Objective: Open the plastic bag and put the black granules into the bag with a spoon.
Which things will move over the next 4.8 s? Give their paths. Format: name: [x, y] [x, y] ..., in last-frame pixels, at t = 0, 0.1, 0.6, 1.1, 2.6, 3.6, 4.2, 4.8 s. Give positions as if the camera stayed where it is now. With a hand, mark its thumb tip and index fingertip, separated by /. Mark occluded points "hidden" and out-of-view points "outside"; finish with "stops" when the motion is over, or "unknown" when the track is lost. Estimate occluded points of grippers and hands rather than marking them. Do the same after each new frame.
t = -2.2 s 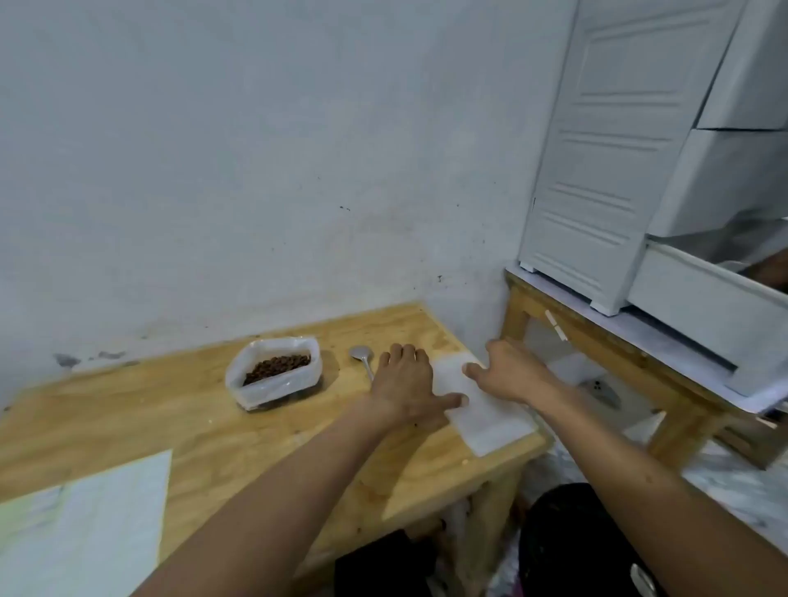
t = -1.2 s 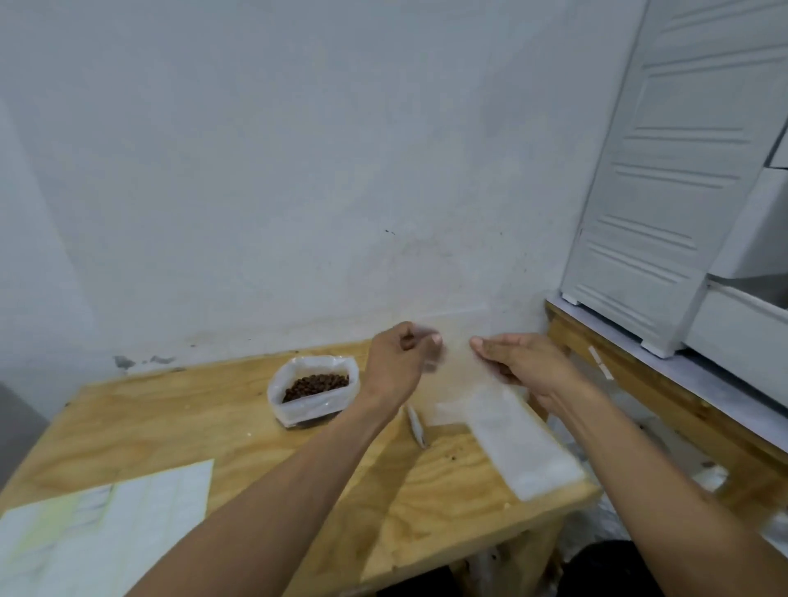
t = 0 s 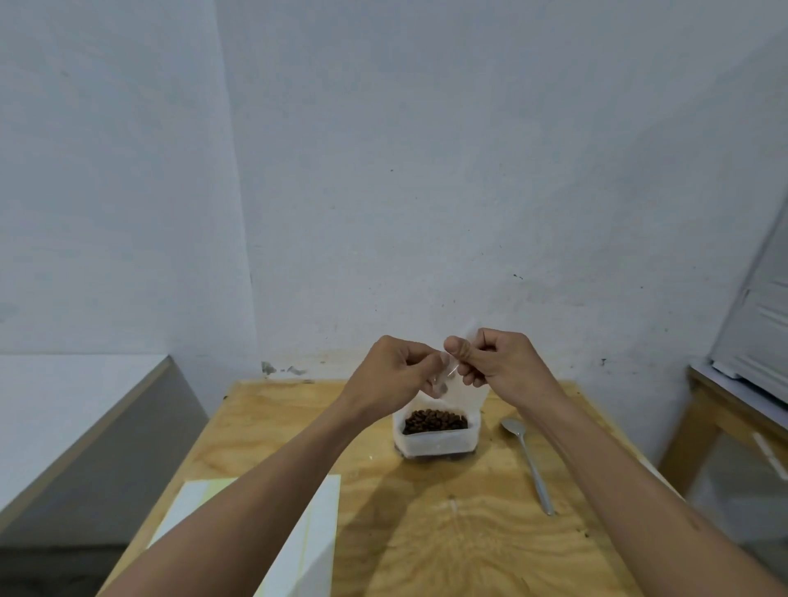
translucent plastic bag: [457, 375] [456, 376] [430, 366] [406, 375] [368, 405] [362, 421] [371, 424] [356, 425]
metal spoon: [529, 460] [529, 460] [529, 460] [529, 460] [494, 379] [481, 405] [463, 355] [474, 418]
left hand: [442, 356]/[447, 376] [434, 353]/[436, 379] [445, 414]/[423, 313] [424, 406]/[410, 333] [418, 410]/[391, 355] [408, 423]/[387, 366] [420, 417]/[392, 368] [404, 417]/[376, 364]
right hand: [444, 339]/[461, 364] [444, 342]/[459, 364] [440, 365]/[441, 373] [433, 360]/[448, 353] [503, 374]/[514, 398] [500, 395]/[499, 408] [480, 330]/[485, 359] [490, 409]/[486, 427]

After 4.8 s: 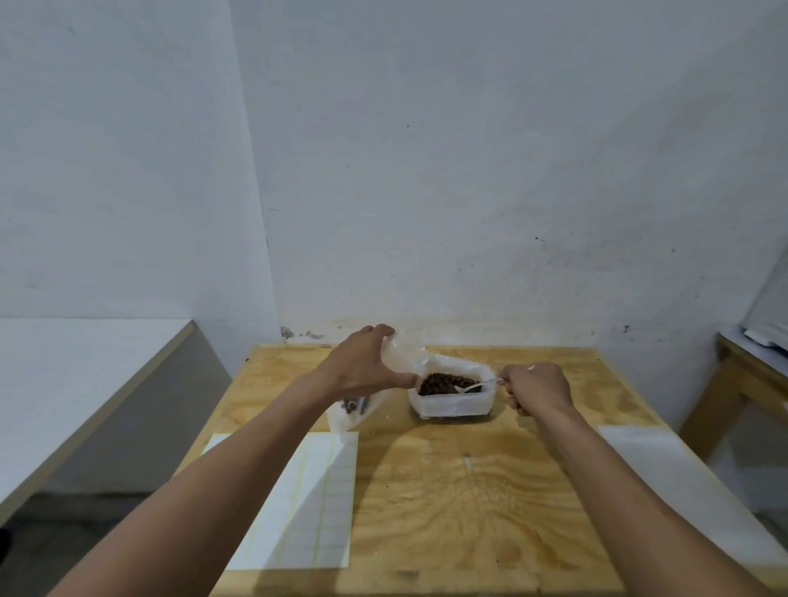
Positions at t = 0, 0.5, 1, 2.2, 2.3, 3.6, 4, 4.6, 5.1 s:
translucent plastic bag: [372, 385] [386, 387] [376, 386] [388, 386] [385, 380] [421, 374] [408, 385] [367, 364] [357, 364]
metal spoon: [490, 380] [486, 328] [497, 336] [488, 315] [493, 332] [464, 412] stops
left hand: [420, 378]/[391, 327] [436, 379]/[408, 328] [426, 369]/[391, 331] [437, 367]/[399, 322] [428, 353]/[382, 313] [415, 310]/[419, 318] [405, 320]/[406, 336] [341, 301]/[342, 313] [337, 378]/[326, 358]
right hand: [506, 372]/[502, 390] [505, 311]/[505, 331] [513, 308]/[525, 343] [507, 289]/[514, 326] [513, 304]/[514, 338] [438, 305]/[443, 296] [421, 324]/[439, 345] [385, 341]/[393, 352] [358, 375]/[387, 340]

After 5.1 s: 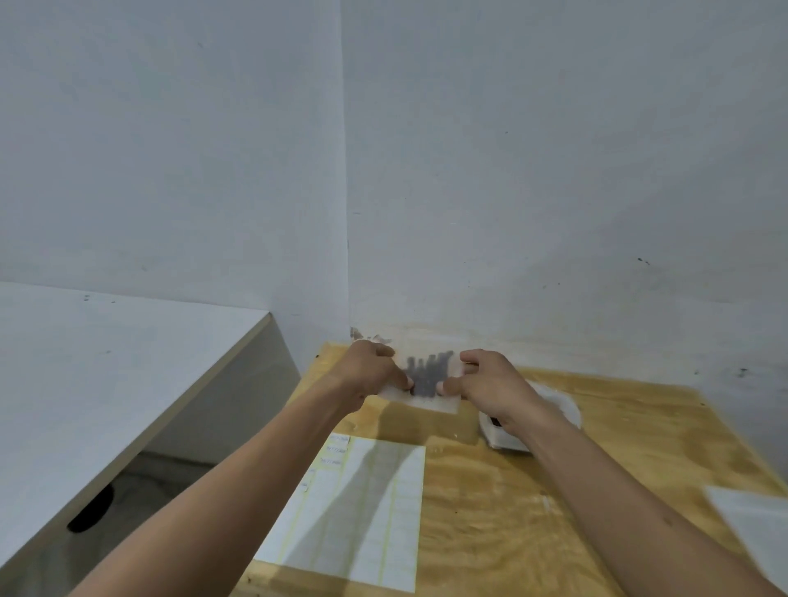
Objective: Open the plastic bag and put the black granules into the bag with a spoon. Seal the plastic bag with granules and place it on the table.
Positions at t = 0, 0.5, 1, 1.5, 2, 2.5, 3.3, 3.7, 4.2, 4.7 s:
translucent plastic bag: [426, 374] [399, 371] [390, 375] stops
translucent plastic bag: hidden hidden hidden hidden outside outside [573, 310] [539, 362] [525, 348] [480, 367]
left hand: [410, 389]/[398, 366] [380, 381]/[367, 352] [372, 387]/[362, 395] [509, 348]/[509, 332] outside/[730, 515] outside/[720, 462] [560, 311]/[566, 291] [524, 323]/[524, 346] [509, 295]/[500, 324] [511, 394]/[515, 313]
right hand: [433, 388]/[462, 355] [411, 387]/[410, 377] [398, 391]/[399, 367] [566, 343]/[561, 320] outside outside [594, 296]/[586, 313] [534, 298]/[533, 332] [530, 332]/[558, 343] [522, 354]/[539, 356]

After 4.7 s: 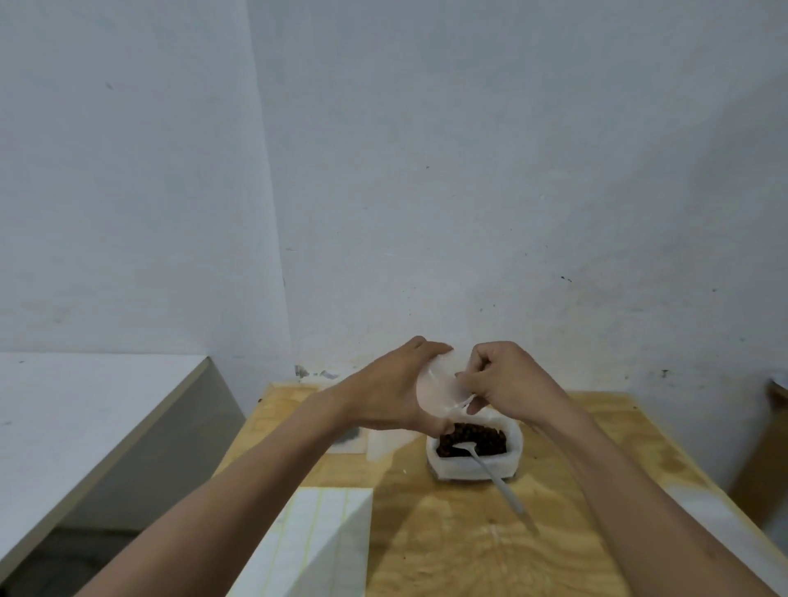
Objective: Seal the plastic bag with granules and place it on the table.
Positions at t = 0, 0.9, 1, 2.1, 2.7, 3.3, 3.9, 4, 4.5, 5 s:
translucent plastic bag: [419, 400] [384, 435] [382, 440] [384, 443] [387, 444] [386, 444] [388, 444] [387, 444] [383, 444] [400, 443]
metal spoon: [489, 471] [489, 471] [491, 481] [509, 401] [504, 412] [513, 404] [499, 387] [502, 405] [502, 423] [481, 373]
left hand: [450, 425]/[449, 341] [445, 422]/[411, 367] [448, 428]/[416, 385] [433, 456]/[411, 384] [436, 457]/[413, 384] [434, 449]/[411, 380] [435, 452]/[413, 384] [433, 456]/[411, 386] [430, 449]/[405, 382] [451, 444]/[428, 388]
right hand: [458, 383]/[474, 384] [513, 481]/[472, 444] [496, 494]/[468, 467] [525, 389]/[522, 404] [512, 396]/[526, 430] [526, 393]/[523, 408] [508, 368]/[516, 395] [513, 386]/[518, 414] [514, 414]/[512, 431] [494, 354]/[493, 379]

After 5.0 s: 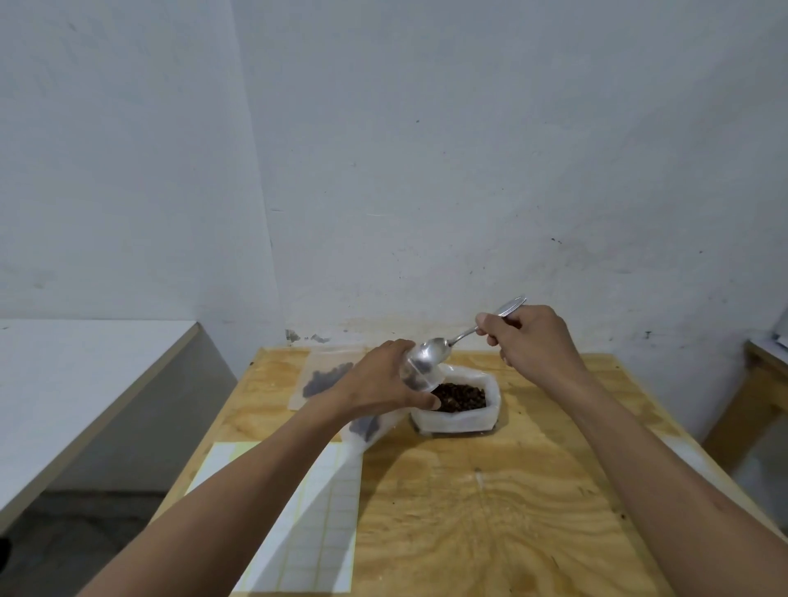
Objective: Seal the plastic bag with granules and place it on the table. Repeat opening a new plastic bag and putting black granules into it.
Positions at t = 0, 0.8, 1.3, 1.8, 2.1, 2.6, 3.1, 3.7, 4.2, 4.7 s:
translucent plastic bag: [389, 399] [418, 374] [414, 385] [398, 384] [376, 360] [344, 357] [327, 374] [334, 376] stops
metal spoon: [469, 331] [476, 373] [479, 399] stops
left hand: [439, 400]/[417, 348] [442, 298]/[409, 327] [412, 317]/[410, 329] [400, 314]/[396, 335] [369, 293]/[367, 311] [330, 355]/[317, 353] [317, 376]/[295, 377] [337, 335]/[325, 321] [580, 379]/[573, 359] [697, 547]/[619, 464]
right hand: [482, 312]/[481, 336] [413, 391]/[420, 393] [435, 333]/[444, 313] [421, 332]/[428, 352] [423, 314]/[423, 330] [372, 362]/[373, 371] [338, 379]/[356, 391] [369, 335]/[385, 319] [642, 381]/[655, 373] [694, 491]/[731, 503]

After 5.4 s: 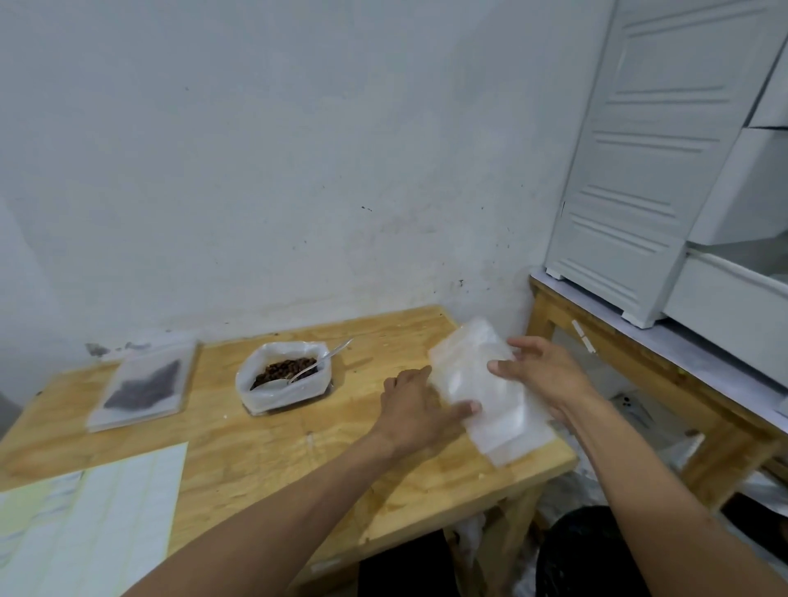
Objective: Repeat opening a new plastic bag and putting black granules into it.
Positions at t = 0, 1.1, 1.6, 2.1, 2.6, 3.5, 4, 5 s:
translucent plastic bag: [481, 380] [300, 312] [280, 328] [245, 314] [256, 321] [215, 398] [223, 384] [197, 395]
metal spoon: [315, 363] [315, 363] [315, 363] [315, 363] [315, 363] [310, 355] [336, 354] [307, 298]
left hand: [479, 402]/[441, 367] [314, 281]/[308, 291] [250, 285]/[237, 324] [278, 353]/[276, 256] [291, 362]/[274, 288] [267, 368]/[255, 371] [273, 343]/[260, 353] [253, 371]/[240, 354]
right hand: [488, 368]/[506, 345] [302, 254]/[313, 285] [292, 292]/[300, 309] [286, 304]/[290, 309] [259, 327]/[265, 329] [329, 334]/[334, 356] [370, 336]/[370, 362] [337, 263]/[346, 289]

